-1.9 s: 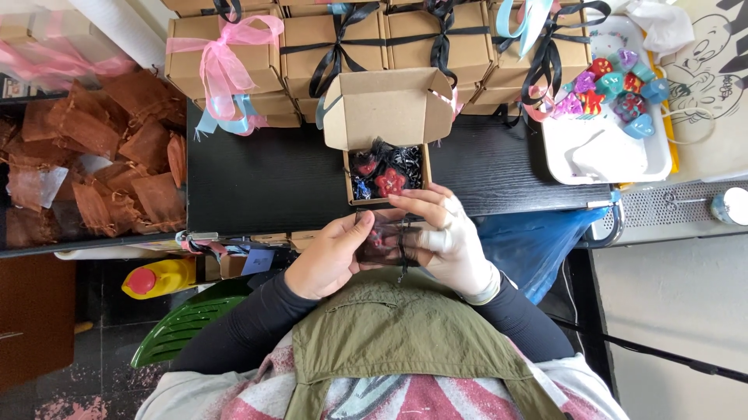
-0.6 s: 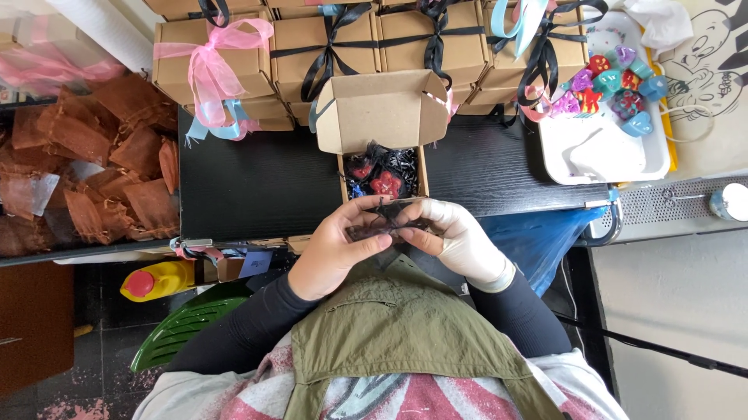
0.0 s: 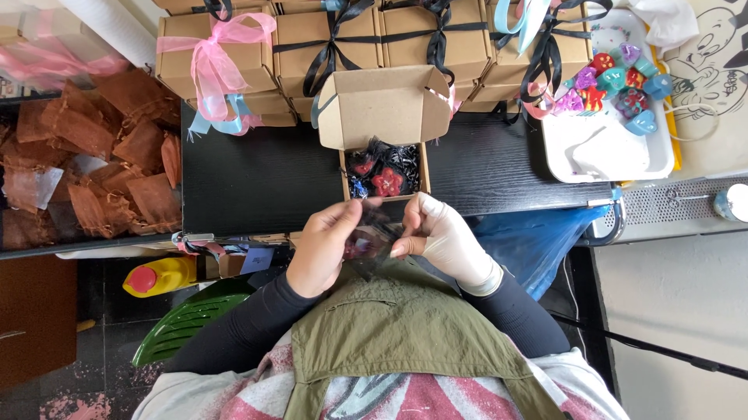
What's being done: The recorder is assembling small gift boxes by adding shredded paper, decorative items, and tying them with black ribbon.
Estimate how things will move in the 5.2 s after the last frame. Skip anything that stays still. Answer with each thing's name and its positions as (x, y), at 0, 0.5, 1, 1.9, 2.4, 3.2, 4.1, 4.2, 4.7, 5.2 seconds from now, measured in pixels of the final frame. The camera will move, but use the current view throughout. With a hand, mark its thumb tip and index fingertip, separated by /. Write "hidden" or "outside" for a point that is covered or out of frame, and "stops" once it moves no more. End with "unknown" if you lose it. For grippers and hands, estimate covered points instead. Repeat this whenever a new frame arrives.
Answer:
small brown cardboard gift box: (385, 140) (385, 140) (385, 140) (389, 158) (390, 153) (388, 158) (384, 168) (386, 171) (382, 198) (395, 221)
black organza pouch with purple trinket: (372, 233) (374, 235) (420, 171) (408, 182) (417, 180) (410, 175) (405, 176) (408, 179) hidden hidden
left hand: (355, 203)/(378, 204) (358, 194)/(376, 183) (377, 205)/(364, 207) (370, 219)/(364, 210) (421, 213)/(413, 180) (365, 222)/(320, 169) (372, 212)/(335, 143) (372, 212)/(341, 147) (362, 210)/(347, 168) (379, 247)/(368, 204)
right hand: (393, 245)/(415, 227) (394, 253)/(391, 204) (433, 163)/(435, 160) (403, 173)/(418, 160) (422, 221)/(430, 208) (421, 210)/(441, 163) (430, 217)/(468, 149) (425, 204)/(451, 140) (400, 238)/(428, 160) (428, 255)/(435, 199)

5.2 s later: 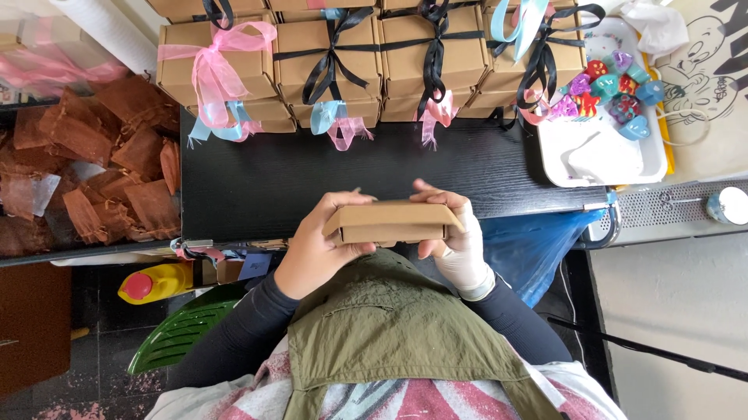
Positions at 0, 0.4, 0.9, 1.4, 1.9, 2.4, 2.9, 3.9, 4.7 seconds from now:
small brown cardboard gift box: (392, 222) (398, 213) (389, 221) (379, 189) (372, 181) (367, 181) (372, 175) (328, 185) (328, 185)
black satin ribbon: hidden hidden hidden hidden (186, 267) (186, 268) (165, 271) (328, 270) (372, 228)
left hand: (375, 248)/(364, 206) (380, 247)/(341, 172) (364, 237)/(363, 223) (363, 238)/(370, 214) (198, 265)/(172, 272) (184, 276)/(175, 276) (166, 279)/(143, 268) (290, 274)/(284, 269) (235, 240)/(237, 231)
right hand: (424, 256)/(431, 200) (421, 221)/(457, 158) (415, 246)/(424, 231) (382, 228)/(382, 195) (379, 190)/(390, 187) (387, 186)/(385, 184) (397, 176)/(392, 176) (361, 286)/(355, 274) (495, 217)/(520, 230)

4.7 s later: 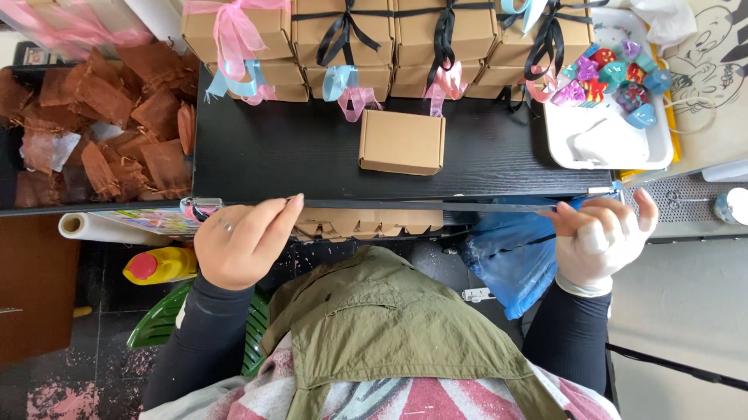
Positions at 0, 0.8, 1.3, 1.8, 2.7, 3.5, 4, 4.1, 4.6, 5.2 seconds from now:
small brown cardboard gift box: (401, 142) (401, 142) (401, 142) (374, 171) (370, 186) (376, 187) (380, 189) (381, 188) (371, 190) (371, 192)
black satin ribbon: (421, 205) (415, 197) (328, 211) (371, 229) (431, 184) (432, 178) (457, 169) (458, 171) (466, 178) (477, 186)
left hand: (289, 207)/(296, 197) (276, 198)/(294, 184) (300, 219)/(318, 166) (355, 189)/(346, 166) (361, 179)/(333, 137) (441, 214)/(427, 82) (425, 224)/(423, 125) (414, 227)/(421, 133) (394, 235)/(423, 181) (394, 235)/(414, 177)
right hand: (538, 204)/(564, 217) (551, 195)/(564, 210) (436, 185)/(464, 114) (376, 209)/(421, 155) (462, 170)/(467, 194) (426, 196)/(444, 139) (514, 131)/(493, 135) (516, 137)/(494, 142) (547, 142)/(538, 138) (616, 160)/(623, 133)

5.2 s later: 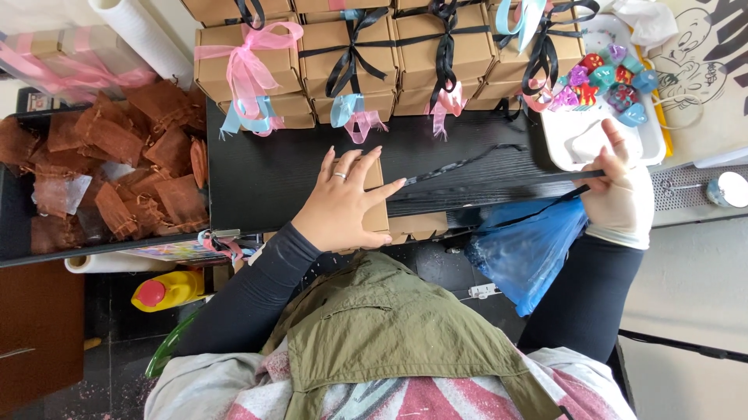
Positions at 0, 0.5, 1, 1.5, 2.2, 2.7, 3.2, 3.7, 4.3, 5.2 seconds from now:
small brown cardboard gift box: (361, 201) (373, 196) (370, 196) (378, 198) (395, 195) (400, 197) (408, 201) (428, 209) (435, 220) (408, 209)
black satin ribbon: (467, 187) (439, 196) (342, 205) (355, 201) (389, 185) (397, 193) (400, 197) (425, 208) (424, 212) (412, 210)
left hand: (388, 241)/(402, 183) (416, 220)/(408, 172) (398, 190)/(403, 150) (379, 170)/(389, 134) (374, 183)/(370, 144) (379, 186)/(383, 150) (375, 190)/(389, 155) (358, 192)/(369, 169) (352, 240)/(372, 240) (346, 201)/(367, 185)
right hand: (600, 151)/(605, 125) (492, 201)/(486, 130) (356, 211)/(371, 197) (391, 162)/(387, 145) (405, 177)/(410, 169) (406, 202)/(421, 211) (429, 213)/(433, 240) (467, 212)/(477, 240) (476, 213)/(487, 240) (454, 203)/(433, 207)

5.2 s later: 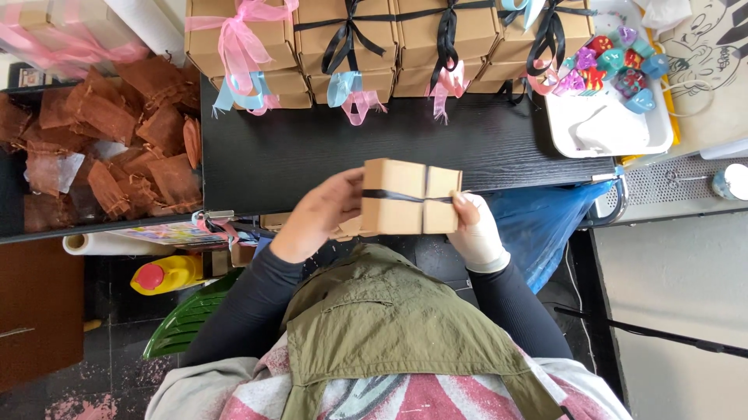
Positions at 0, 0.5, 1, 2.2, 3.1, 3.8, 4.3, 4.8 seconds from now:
small brown cardboard gift box: (410, 197) (385, 183) (378, 170) (387, 171) (381, 173) (390, 172) stops
black satin ribbon: (415, 198) (384, 186) (378, 169) (392, 164) (380, 163) (389, 164) (389, 163) (396, 161)
left hand: (347, 187)/(369, 172) (365, 188)/(348, 158) (365, 173)/(326, 130) (425, 209)/(419, 179) (255, 128)/(250, 96) (380, 159)/(375, 152) (380, 150)/(374, 145) (401, 163)/(384, 161)
right hand: (458, 192)/(436, 196) (421, 186)/(420, 191) (413, 167)/(421, 181) (424, 147)/(428, 172) (420, 147)/(412, 173) (424, 147)/(414, 174) (426, 148)/(419, 176) (413, 137)/(414, 165)

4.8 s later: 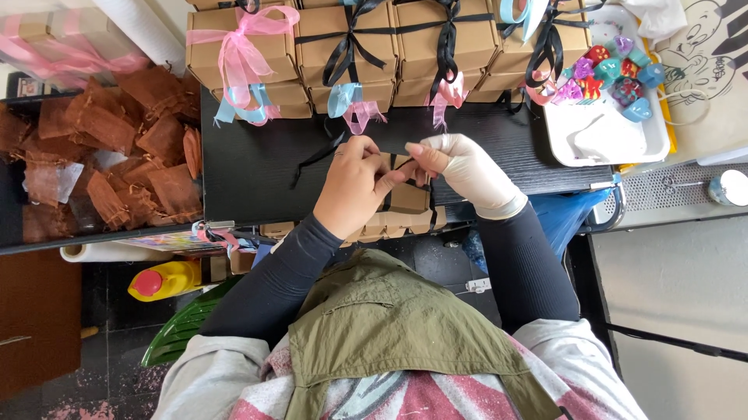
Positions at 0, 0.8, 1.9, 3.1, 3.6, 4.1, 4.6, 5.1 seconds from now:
black satin ribbon: (395, 169) (397, 172) (402, 186) (392, 169) (390, 180) (390, 178) (385, 177) (389, 186)
left hand: (400, 172)/(383, 169) (399, 171)/(389, 174) (387, 167)/(380, 168) (374, 185)/(350, 185) (352, 180)/(337, 190) (354, 183)/(341, 194) (337, 201)/(352, 222) (380, 204)/(387, 192)
right hand: (412, 146)/(413, 173) (402, 198)/(409, 183) (545, 289)/(513, 280) (407, 182)/(424, 162) (416, 180)/(416, 171) (421, 190)/(394, 174) stops

